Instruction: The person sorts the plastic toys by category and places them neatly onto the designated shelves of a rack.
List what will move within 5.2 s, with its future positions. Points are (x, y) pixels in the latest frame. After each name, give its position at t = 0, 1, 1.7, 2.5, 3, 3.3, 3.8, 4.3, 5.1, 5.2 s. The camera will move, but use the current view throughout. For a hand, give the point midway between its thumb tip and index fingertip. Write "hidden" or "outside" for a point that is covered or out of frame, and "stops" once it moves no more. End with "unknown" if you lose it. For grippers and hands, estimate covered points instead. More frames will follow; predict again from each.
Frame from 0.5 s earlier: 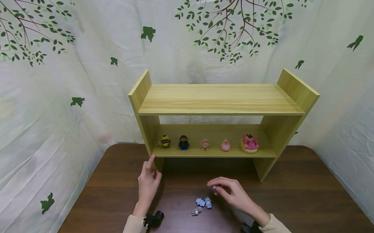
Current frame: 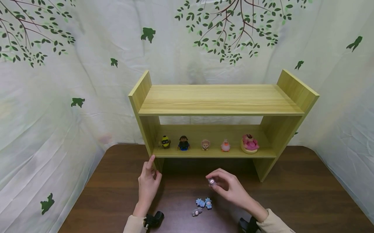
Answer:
small gray animal figurine: (212, 182) (204, 169) (199, 160) (196, 145) (192, 136) (189, 129) (183, 118) (174, 109) (160, 96) (158, 96)
right hand: (203, 182) (197, 171) (191, 161) (188, 146) (185, 137) (182, 131) (175, 120) (165, 110) (151, 98) (149, 97)

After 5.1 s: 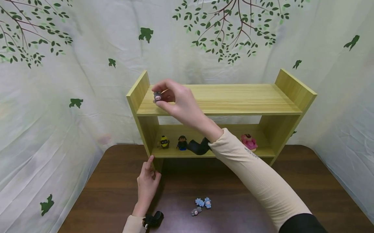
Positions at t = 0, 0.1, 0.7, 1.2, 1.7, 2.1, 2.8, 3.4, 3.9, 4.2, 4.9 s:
right hand: (149, 98) (147, 97) (144, 98) (144, 99) (145, 100) (153, 97) (173, 100) (189, 111) (198, 122) (199, 133) (200, 152)

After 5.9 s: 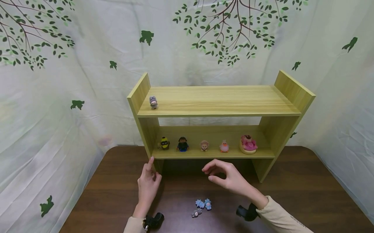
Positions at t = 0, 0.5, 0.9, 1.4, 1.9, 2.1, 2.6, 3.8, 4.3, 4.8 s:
small light blue figurine: (208, 205) (208, 205) (208, 205) (208, 205) (208, 204) (208, 203) (208, 204) (209, 199) (210, 196) (208, 194)
right hand: (201, 174) (199, 184) (200, 191) (201, 198) (201, 202) (201, 202) (201, 203) (202, 198) (202, 196) (201, 195)

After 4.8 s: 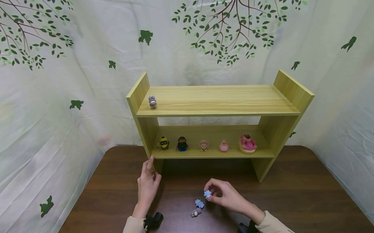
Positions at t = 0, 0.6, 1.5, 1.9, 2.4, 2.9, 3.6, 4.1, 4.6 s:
small light blue figurine: (207, 194) (207, 182) (207, 167) (207, 157) (207, 147) (206, 140) (203, 129) (203, 117) (199, 110)
right hand: (200, 195) (200, 182) (201, 167) (201, 157) (200, 148) (200, 142) (197, 130) (197, 119) (192, 110)

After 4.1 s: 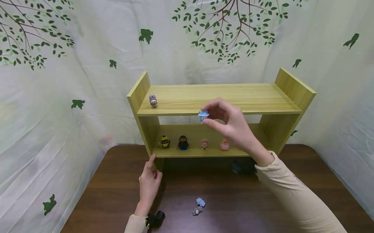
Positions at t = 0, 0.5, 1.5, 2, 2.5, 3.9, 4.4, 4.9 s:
small light blue figurine: (203, 116) (199, 108) (187, 97) (184, 97) stops
right hand: (197, 117) (192, 109) (181, 97) (177, 97) (177, 99) (193, 96) (201, 104) (207, 112)

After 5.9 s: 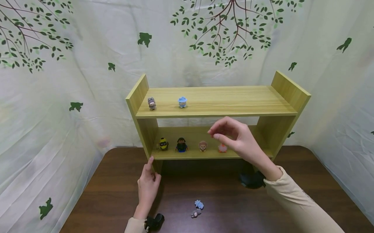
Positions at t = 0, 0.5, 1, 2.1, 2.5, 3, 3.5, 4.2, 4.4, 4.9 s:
right hand: (207, 135) (205, 147) (203, 161) (200, 185) (198, 195) (196, 201) (192, 204) (193, 207) (193, 208) (196, 204)

